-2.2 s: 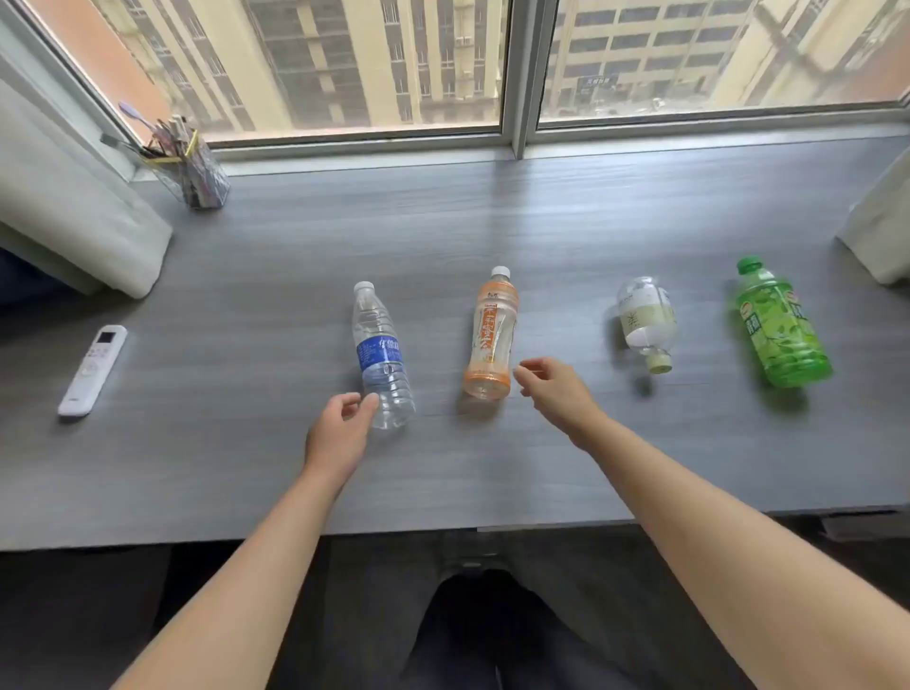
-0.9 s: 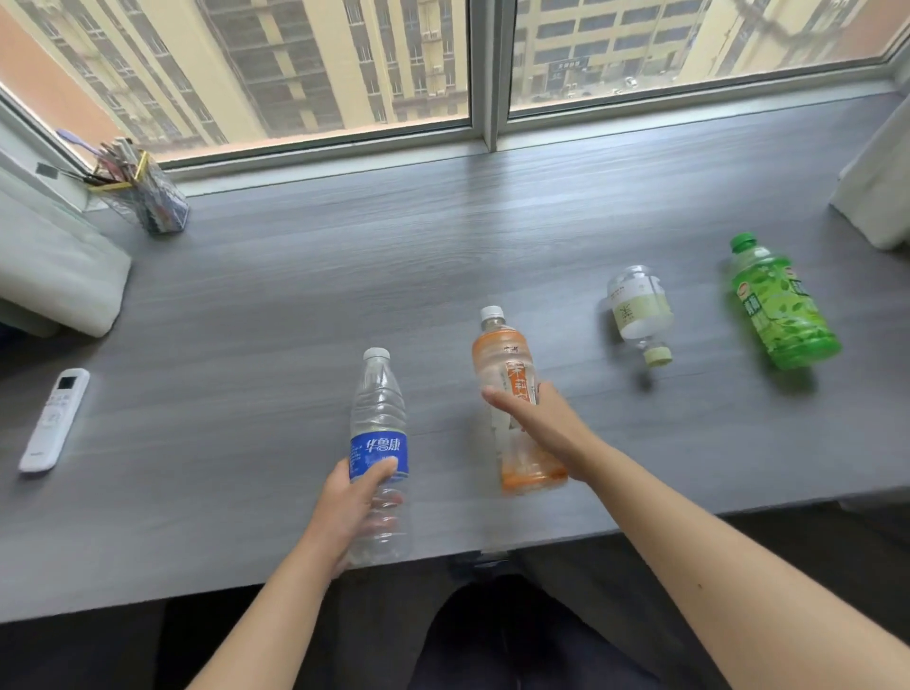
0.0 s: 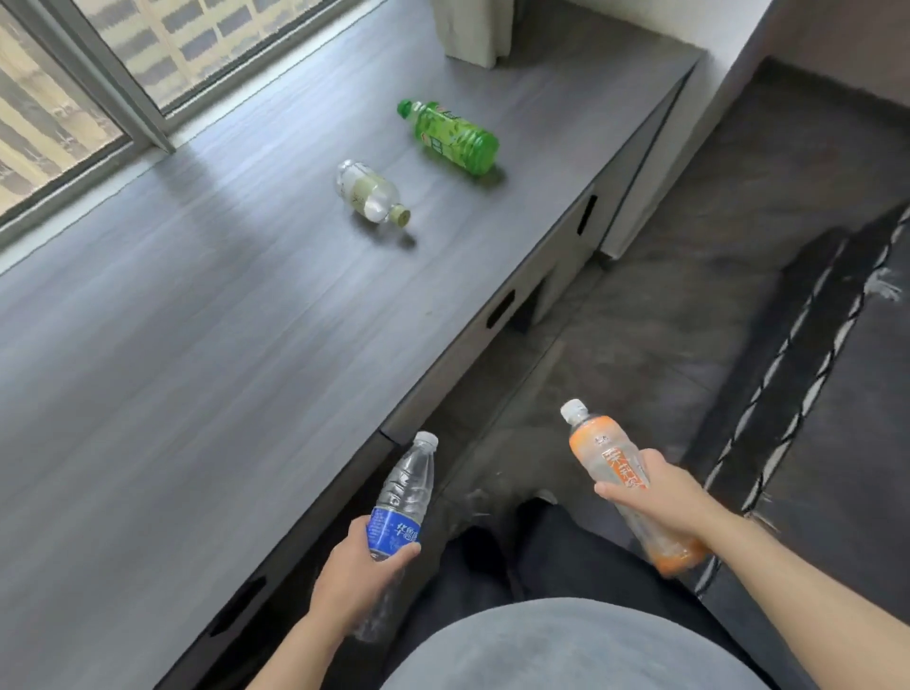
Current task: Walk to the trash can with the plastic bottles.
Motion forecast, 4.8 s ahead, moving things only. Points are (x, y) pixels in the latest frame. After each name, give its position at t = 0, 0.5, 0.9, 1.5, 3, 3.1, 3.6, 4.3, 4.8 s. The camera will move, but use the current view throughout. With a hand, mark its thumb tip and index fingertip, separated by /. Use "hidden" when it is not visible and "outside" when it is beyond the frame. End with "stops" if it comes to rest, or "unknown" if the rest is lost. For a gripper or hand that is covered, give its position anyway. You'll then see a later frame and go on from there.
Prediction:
clear water bottle with blue label: (394, 532) (497, 466) (529, 397) (662, 245) (821, 72) (821, 67) outside outside outside
plastic bottle with orange label: (633, 487) (800, 574) (833, 522) (853, 510) outside outside outside outside outside
left hand: (418, 544)/(386, 526) (513, 482)/(477, 467) (542, 418)/(505, 404) (671, 261)/(634, 253) (828, 87)/(788, 90) (829, 79)/(792, 88) (896, 7)/(863, 8) outside outside
right hand: (594, 486)/(626, 473) (751, 558)/(795, 566) (789, 498)/(823, 523) (859, 539)/(862, 564) outside outside outside outside outside

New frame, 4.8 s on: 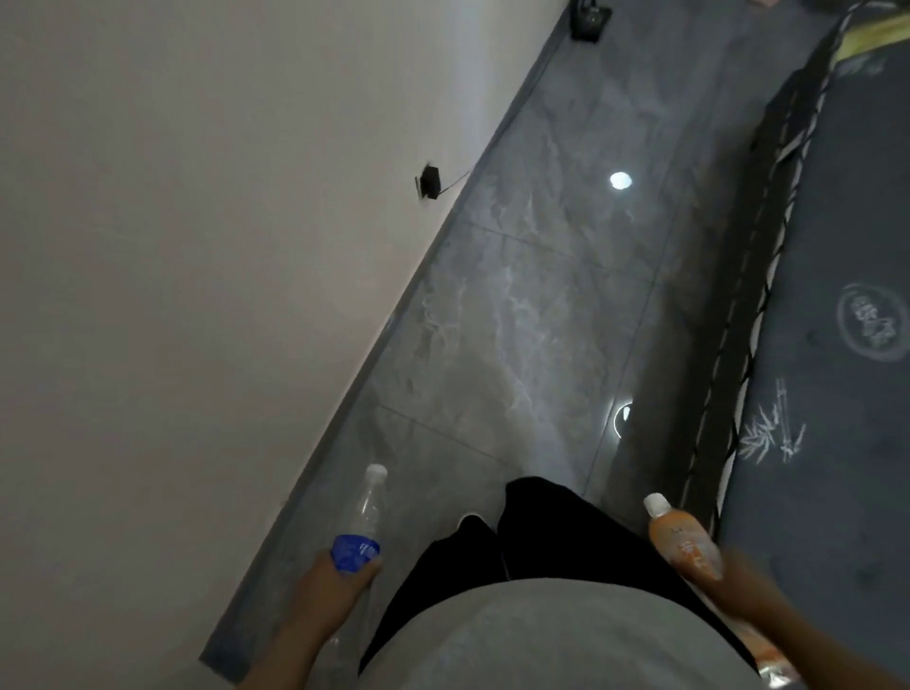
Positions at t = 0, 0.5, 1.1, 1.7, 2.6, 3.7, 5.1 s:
clear water bottle with blue label: (354, 556) (405, 379) (431, 235) (504, 149) (585, 3) outside outside
plastic bottle with orange label: (712, 583) (712, 457) (694, 343) (754, 213) (774, 105) outside outside
left hand: (381, 565)/(357, 581) (424, 394)/(403, 390) (451, 240)/(422, 249) (520, 152)/(492, 159) (598, 8)/(577, 10) outside outside
right hand: (672, 558)/(694, 565) (682, 428)/(709, 451) (671, 312)/(694, 350) (740, 190)/(761, 218) (760, 86)/(776, 118) outside outside

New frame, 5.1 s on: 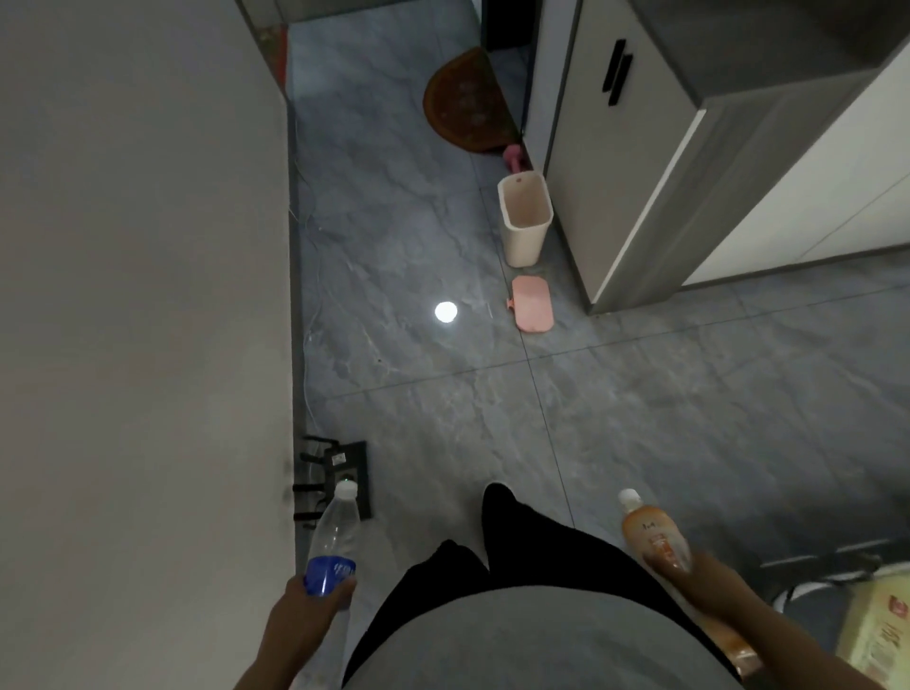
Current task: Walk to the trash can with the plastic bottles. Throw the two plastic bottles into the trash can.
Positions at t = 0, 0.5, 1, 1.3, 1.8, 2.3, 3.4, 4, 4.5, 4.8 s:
clear water bottle with blue label: (328, 576) (319, 478) (316, 323) (316, 281) (302, 214) (320, 135) (423, 67) (506, 152) (527, 219) (527, 222)
plastic bottle with orange label: (682, 579) (627, 429) (596, 372) (574, 289) (539, 231) (514, 216) (463, 165) (491, 182) (498, 209) (499, 213)
left hand: (357, 578)/(320, 587) (345, 474)/(312, 494) (334, 318)/(309, 328) (336, 273)/(310, 288) (318, 203)/(297, 219) (331, 126)/(313, 133) (423, 61)/(423, 64) (501, 147)/(514, 145) (526, 209)/(537, 213) (524, 212)/(536, 216)
right hand: (646, 554)/(673, 562) (591, 404)/(625, 419) (565, 344)/(591, 369) (545, 259)/(577, 280) (513, 200)/(542, 223) (494, 181)/(518, 209) (466, 133)/(471, 157) (495, 158)/(501, 176) (501, 183)/(514, 206) (501, 189)/(516, 209)

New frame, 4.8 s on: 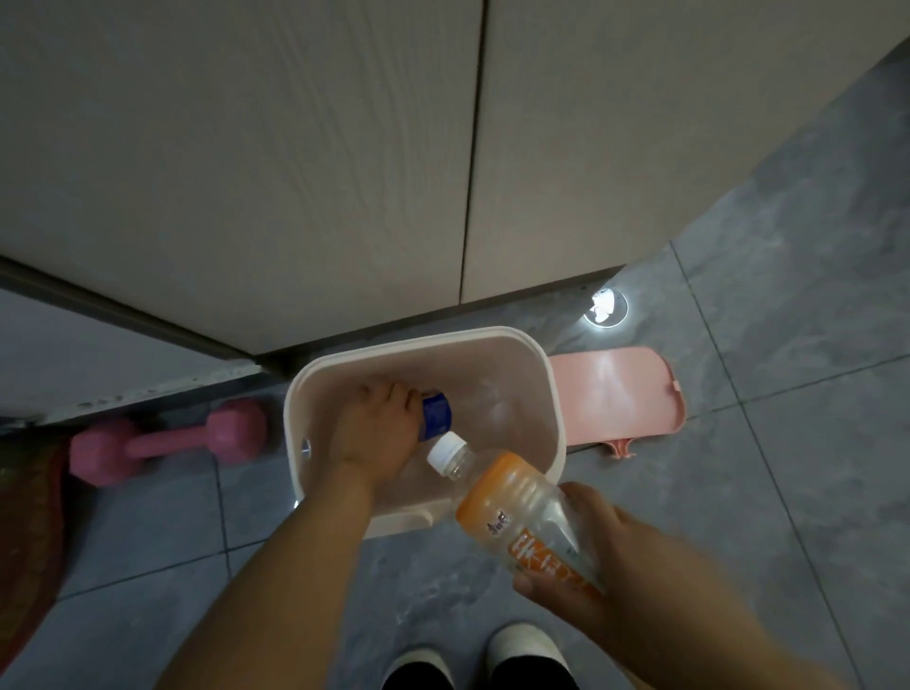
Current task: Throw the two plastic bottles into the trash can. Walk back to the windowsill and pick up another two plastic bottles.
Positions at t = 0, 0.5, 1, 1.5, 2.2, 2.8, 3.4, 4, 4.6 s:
plastic bottle with orange label: (557, 555) (428, 423) (436, 447) (450, 439) (450, 439) (450, 439) (450, 439) hidden hidden
left hand: (407, 426)/(414, 387) (301, 456)/(298, 429) (310, 471)/(311, 445) (293, 521)/(315, 530) unknown
right hand: (496, 581)/(527, 477) (417, 450)/(425, 375) (430, 466)/(417, 411) (505, 507)/(503, 499) unknown

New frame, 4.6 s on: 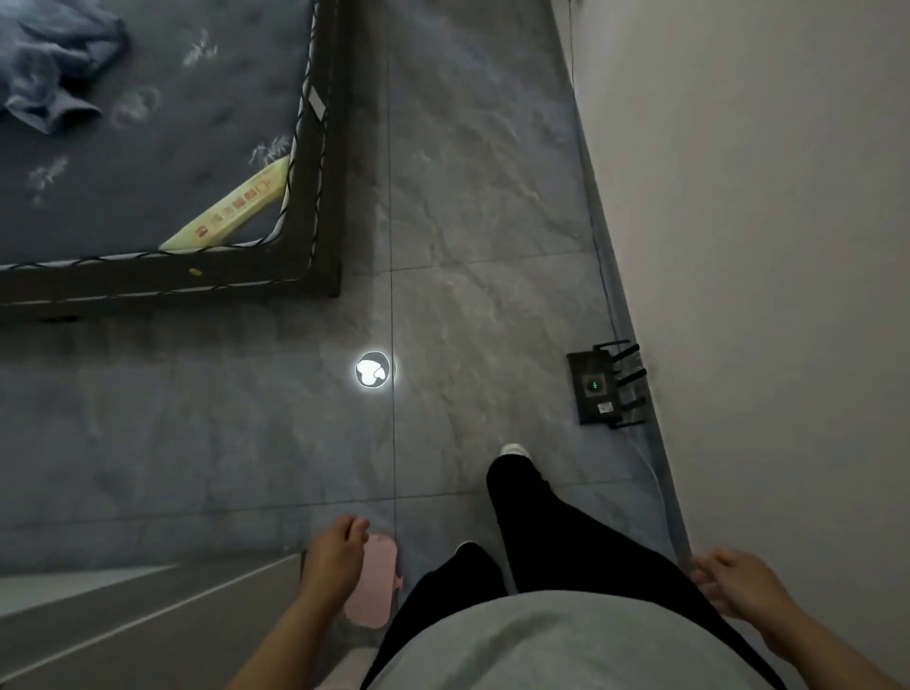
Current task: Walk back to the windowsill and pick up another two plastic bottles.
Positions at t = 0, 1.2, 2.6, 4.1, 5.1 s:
left hand: (361, 523)/(373, 540) (380, 196)/(385, 211) outside outside outside
right hand: (702, 562)/(689, 577) (632, 238)/(623, 245) outside outside outside

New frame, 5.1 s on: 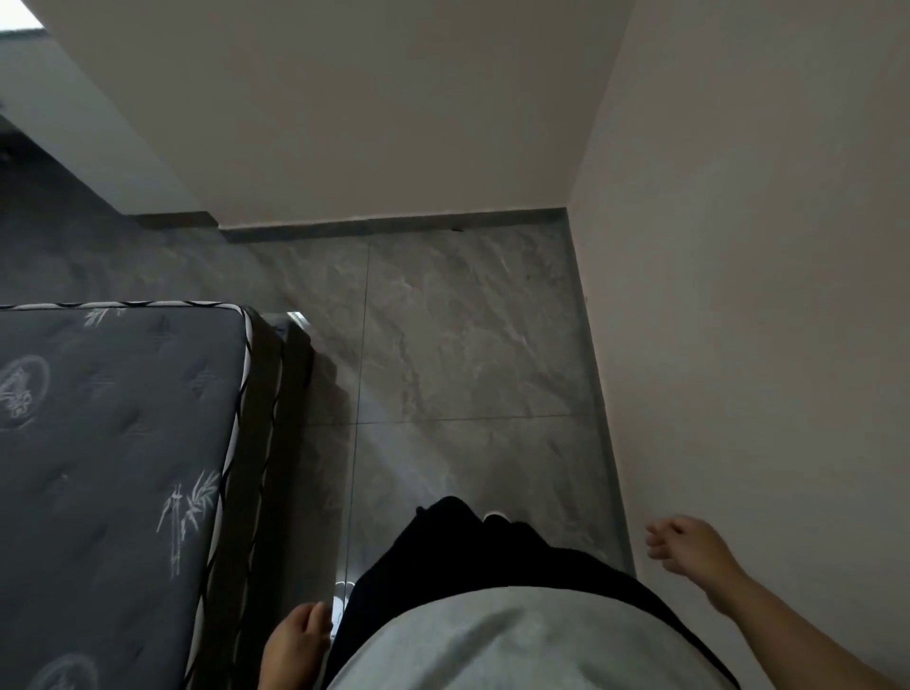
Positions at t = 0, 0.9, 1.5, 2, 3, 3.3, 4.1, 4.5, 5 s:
left hand: (323, 609)/(333, 624) (323, 317)/(332, 326) (320, 270)/(331, 274) (273, 203)/(285, 203) (182, 188)/(193, 181) (152, 183)/(163, 179) outside/(8, 216) outside outside
right hand: (663, 532)/(647, 540) (586, 312)/(581, 318) (507, 156)/(504, 166) (454, 115)/(457, 128) (304, 68)/(304, 61) (249, 60)/(244, 53) (128, 85)/(130, 86) (53, 91)/(59, 98) outside

